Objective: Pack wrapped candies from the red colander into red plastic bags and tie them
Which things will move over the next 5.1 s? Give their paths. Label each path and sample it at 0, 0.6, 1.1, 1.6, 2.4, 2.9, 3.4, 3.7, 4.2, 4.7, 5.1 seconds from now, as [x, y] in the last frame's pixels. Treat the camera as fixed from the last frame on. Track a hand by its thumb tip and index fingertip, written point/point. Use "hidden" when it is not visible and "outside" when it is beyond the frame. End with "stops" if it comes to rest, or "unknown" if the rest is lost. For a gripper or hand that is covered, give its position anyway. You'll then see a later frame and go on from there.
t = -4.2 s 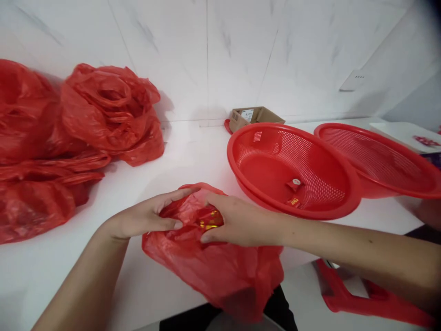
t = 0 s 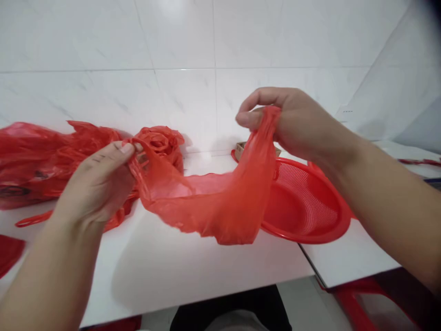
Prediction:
small red plastic bag: [210, 207] [175, 189] [182, 187] [189, 184] [182, 197] [188, 215] [177, 237] [182, 238] [191, 234] [193, 227] [191, 232]
right hand: [232, 137]/[237, 142] [185, 145]/[187, 138] [187, 160]/[187, 155] [194, 156]/[187, 156] [187, 180]/[189, 178] [194, 184]/[205, 200] [216, 208]/[224, 222] [199, 222]/[203, 214] [211, 219]/[199, 216] [212, 214]/[201, 211] [216, 218]/[208, 226]

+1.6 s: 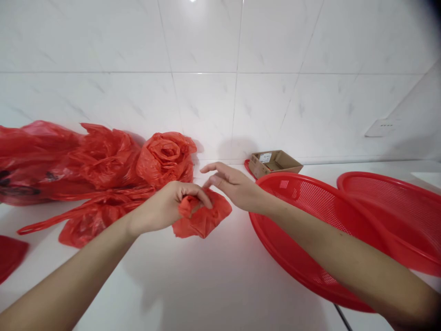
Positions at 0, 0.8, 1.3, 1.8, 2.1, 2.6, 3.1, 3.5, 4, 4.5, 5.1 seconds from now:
small red plastic bag: [203, 215] [192, 238] [198, 268] [180, 276] [184, 275] [195, 264] [198, 251] [196, 258] [200, 256] [199, 255] [194, 260]
red, gold and dark wrapped candies: hidden hidden hidden hidden hidden [204, 265] [204, 251] [203, 262] [205, 259] [206, 257] [206, 262]
left hand: [198, 205]/[209, 209] [187, 220]/[192, 207] [186, 236]/[202, 217] [132, 270]/[141, 277] [165, 250]/[170, 254] [179, 235]/[177, 247] [179, 231]/[179, 237] [178, 237]/[177, 246] [188, 231]/[189, 240] [186, 230]/[186, 236] [180, 229]/[176, 241]
right hand: [211, 179]/[202, 178] [202, 213]/[203, 208] [210, 220]/[222, 241] [230, 239]/[238, 258] [208, 253]/[213, 240] [222, 247]/[208, 242] [222, 237]/[209, 232] [227, 244]/[217, 253] [227, 241]/[215, 228] [224, 244]/[208, 243] [222, 234]/[219, 235]

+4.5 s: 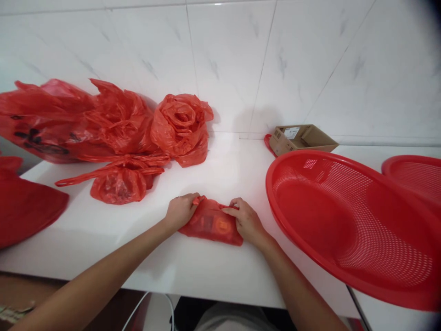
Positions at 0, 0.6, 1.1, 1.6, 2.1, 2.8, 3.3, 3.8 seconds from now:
small red plastic bag: [212, 222] [209, 224] [201, 227] [167, 230] [124, 196] [129, 195] [126, 198] [121, 202]
red, gold and dark wrapped candies: [218, 224] [217, 229] [209, 235] [174, 233] hidden hidden hidden hidden
left hand: [199, 198]/[200, 204] [194, 197]/[190, 207] [186, 194]/[186, 181] [167, 222]/[165, 224] [109, 193]/[118, 176] [118, 184]/[128, 168] unknown
right hand: [236, 216]/[221, 213] [236, 207]/[232, 207] [241, 208]/[238, 212] [241, 208]/[240, 207] [239, 210]/[238, 209] [237, 212]/[237, 211] [238, 241]/[229, 235] unknown

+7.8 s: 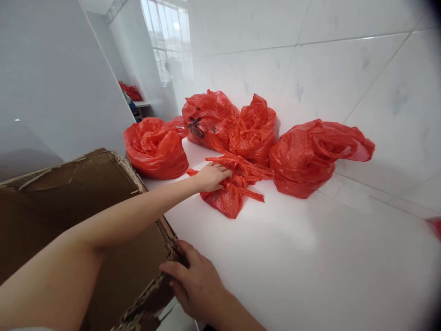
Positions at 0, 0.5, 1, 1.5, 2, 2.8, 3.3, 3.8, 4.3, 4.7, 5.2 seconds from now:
small red plastic bag: [224, 196] [152, 175] [100, 229] [120, 203] [120, 203] [120, 203] [120, 203] hidden hidden hidden hidden
large open cardboard box: [83, 244] [25, 312] [30, 292] [45, 259] [56, 265] outside [17, 304] [29, 291] [70, 260] [99, 242] outside
small red plastic bag: hidden [227, 180] [227, 180] [227, 180] [227, 180] [66, 202] [113, 251] [113, 220] stops
small red plastic bag: hidden hidden hidden hidden hidden [234, 174] [234, 174] [234, 174] [234, 174] [237, 176] [99, 169]
left hand: [223, 187]/[229, 179] [136, 159]/[147, 161] [111, 215]/[107, 215] [110, 183]/[105, 180] [205, 166]/[213, 162] [85, 171]/[98, 172] [125, 224]/[123, 222] [110, 178]/[107, 175] [211, 162]/[220, 159] [232, 170]/[235, 166] [104, 145]/[125, 148]
right hand: [174, 286]/[161, 266] [178, 280]/[162, 267] [181, 278]/[164, 269] [183, 277]/[163, 266] [181, 278]/[163, 264] [180, 276]/[163, 266] [181, 275]/[162, 266] [181, 276]/[162, 265] [179, 278]/[161, 263] [176, 280]/[162, 263] [180, 276]/[162, 265]

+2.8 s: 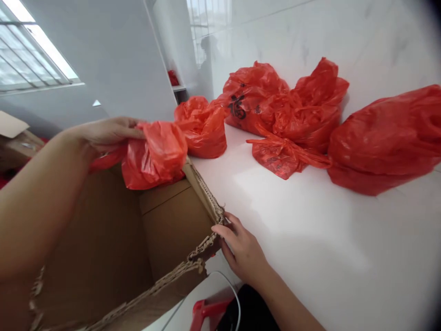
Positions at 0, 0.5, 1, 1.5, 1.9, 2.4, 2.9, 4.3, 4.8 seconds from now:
large open cardboard box: [124, 244] [130, 227] [134, 221] [152, 205] [166, 195] [123, 242] [131, 224] [148, 196] [156, 191]
small red plastic bag: [155, 156] [169, 209] [177, 181] [177, 181] [177, 181] [177, 181] [177, 181] hidden hidden
small red plastic bag: [279, 157] [279, 157] [279, 157] [279, 157] [282, 158] [167, 136] [170, 207] hidden [169, 177]
left hand: [156, 136]/[161, 141] [173, 191]/[171, 190] [163, 151]/[160, 148] [263, 139]/[272, 136] [277, 151]/[281, 147] [173, 112]/[185, 118] [178, 198]/[179, 198] unknown

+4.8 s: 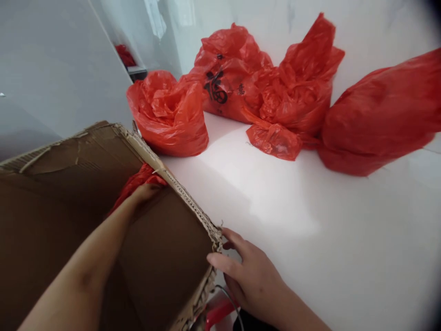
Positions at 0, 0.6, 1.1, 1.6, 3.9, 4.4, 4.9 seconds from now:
large open cardboard box: [103, 234] [152, 272] [175, 297] hidden hidden hidden hidden
small red plastic bag: [275, 141] [280, 143] [249, 131] [113, 188] hidden hidden hidden
left hand: [161, 183]/[159, 183] [284, 136]/[292, 128] [265, 128]/[257, 127] [134, 183]/[132, 184] outside outside outside
right hand: [235, 268]/[211, 258] [224, 274]/[208, 257] [227, 274]/[209, 256] [233, 270]/[210, 259] unknown

